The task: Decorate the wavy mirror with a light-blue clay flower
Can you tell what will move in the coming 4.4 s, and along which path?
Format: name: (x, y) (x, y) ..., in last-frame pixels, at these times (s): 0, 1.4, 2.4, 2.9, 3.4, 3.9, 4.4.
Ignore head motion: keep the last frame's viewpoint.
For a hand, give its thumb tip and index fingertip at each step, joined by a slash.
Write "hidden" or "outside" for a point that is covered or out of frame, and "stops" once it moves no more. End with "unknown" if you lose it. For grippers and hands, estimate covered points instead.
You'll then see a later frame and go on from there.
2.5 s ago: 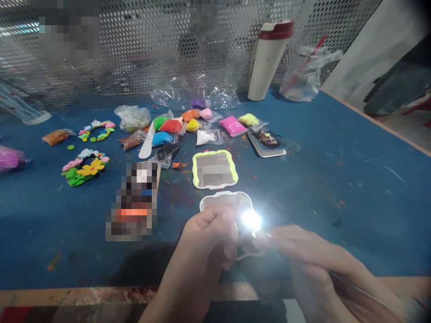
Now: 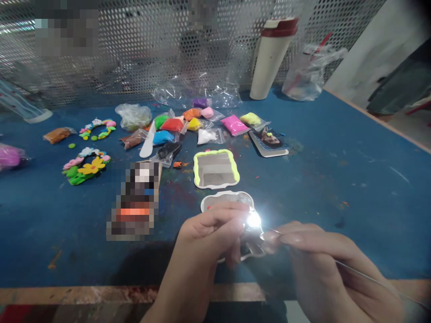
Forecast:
thin metal needle tool: (340, 263) (341, 256) (328, 235) (315, 233) (315, 236) (318, 240) (319, 241)
light-blue clay flower: (246, 224) (245, 223) (227, 214) stops
left hand: (249, 222)/(248, 252) (237, 213)/(256, 221) (216, 224)/(218, 203) (217, 230)/(222, 209) (217, 230)/(221, 208) (221, 227)/(222, 198) (221, 227)/(222, 201)
right hand: (303, 253)/(291, 248) (302, 245)/(286, 243) (271, 219)/(256, 229) (267, 219)/(254, 231) (265, 220)/(253, 232) (269, 224)/(254, 232) (264, 223)/(250, 233)

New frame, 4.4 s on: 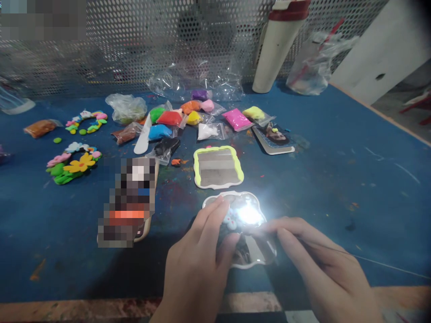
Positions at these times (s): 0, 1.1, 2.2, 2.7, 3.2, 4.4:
thin metal needle tool: (343, 254) hidden hidden hidden hidden (299, 218)
left hand: (225, 232)/(227, 204) (218, 230)/(222, 203) (227, 230)/(231, 209) (225, 227)/(232, 210) (225, 229)/(232, 207) (232, 230)/(242, 208)
right hand: (276, 230)/(259, 240) (303, 216)/(282, 207) (302, 201)/(280, 189) (307, 202)/(280, 191) (301, 200)/(280, 188) (293, 223)/(268, 228)

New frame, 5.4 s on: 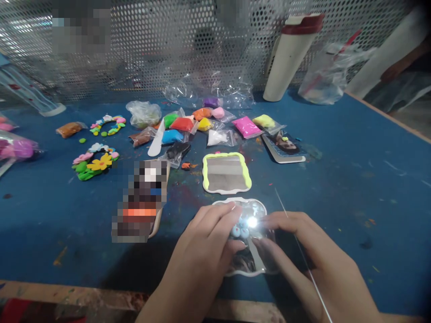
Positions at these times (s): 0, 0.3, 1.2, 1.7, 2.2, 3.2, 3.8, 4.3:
thin metal needle tool: (303, 254) (289, 258) (281, 259) (286, 260) (281, 262) (283, 261) (313, 261) (326, 268)
left hand: (235, 236)/(244, 210) (231, 234)/(236, 213) (231, 232)/(240, 214) (229, 234)/(237, 210) (230, 231)/(240, 213) (230, 231)/(238, 216) (220, 226)/(228, 206) (214, 220)/(224, 222)
right hand: (269, 236)/(264, 235) (252, 239)/(248, 220) (250, 231)/(241, 215) (252, 235)/(241, 214) (249, 233)/(238, 214) (255, 232)/(243, 219) (281, 232)/(266, 214) (287, 227)/(272, 212)

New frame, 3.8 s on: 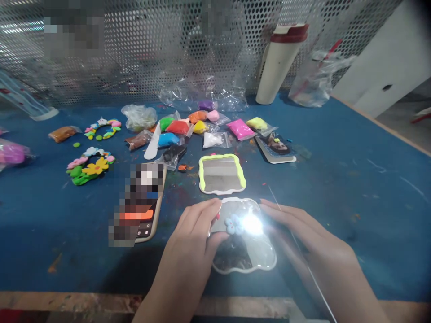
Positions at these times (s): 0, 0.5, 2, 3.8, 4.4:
thin metal needle tool: (302, 253) (308, 254) (285, 251) hidden (271, 211)
bag of golden-yellow clay: (199, 127) (199, 127) (199, 127) (199, 127) (202, 118)
left hand: (217, 226)/(223, 206) (210, 220)/(221, 222) (214, 223)/(226, 213) (200, 192)/(202, 208) (183, 188)/(185, 206)
right hand: (274, 229)/(260, 212) (280, 224)/(265, 210) (254, 233)/(253, 232) unknown

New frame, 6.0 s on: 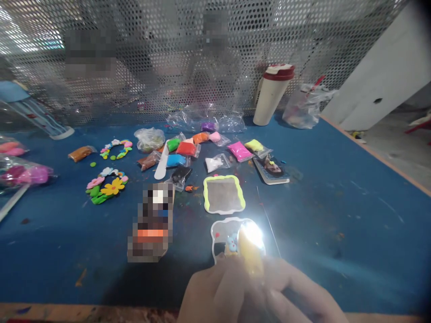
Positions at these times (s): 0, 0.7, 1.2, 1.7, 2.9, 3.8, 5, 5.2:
bag of golden-yellow clay: hidden (264, 232) (242, 234) (238, 223) (245, 243) (224, 234) (243, 233) (248, 235)

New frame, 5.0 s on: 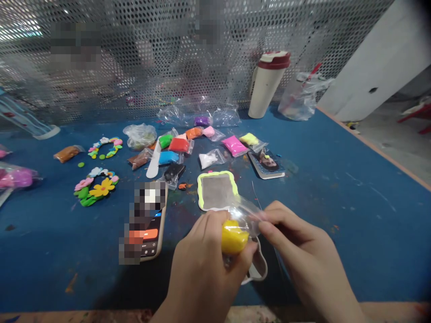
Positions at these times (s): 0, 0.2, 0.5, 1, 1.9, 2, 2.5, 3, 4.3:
bag of golden-yellow clay: (236, 233) (239, 237) (241, 251) (243, 266) (191, 165) (189, 160) stops
small yellow clay piece: hidden hidden hidden hidden hidden (268, 237) (245, 240) (242, 255) (238, 234)
left hand: (242, 237)/(234, 224) (268, 264)/(242, 216) (240, 243)/(256, 246) (246, 257)/(262, 273) (207, 176)/(206, 171) (226, 201)/(229, 194) (236, 241)/(249, 237) (230, 257)/(240, 255) (236, 236)/(245, 245)
right hand: (256, 222)/(251, 227) (265, 225)/(263, 235) (268, 241)/(269, 259) (272, 255)/(279, 283) (270, 222)/(284, 250) (267, 221)/(277, 248) (251, 228)/(255, 268) (248, 235)/(252, 273) (250, 238)/(240, 234)

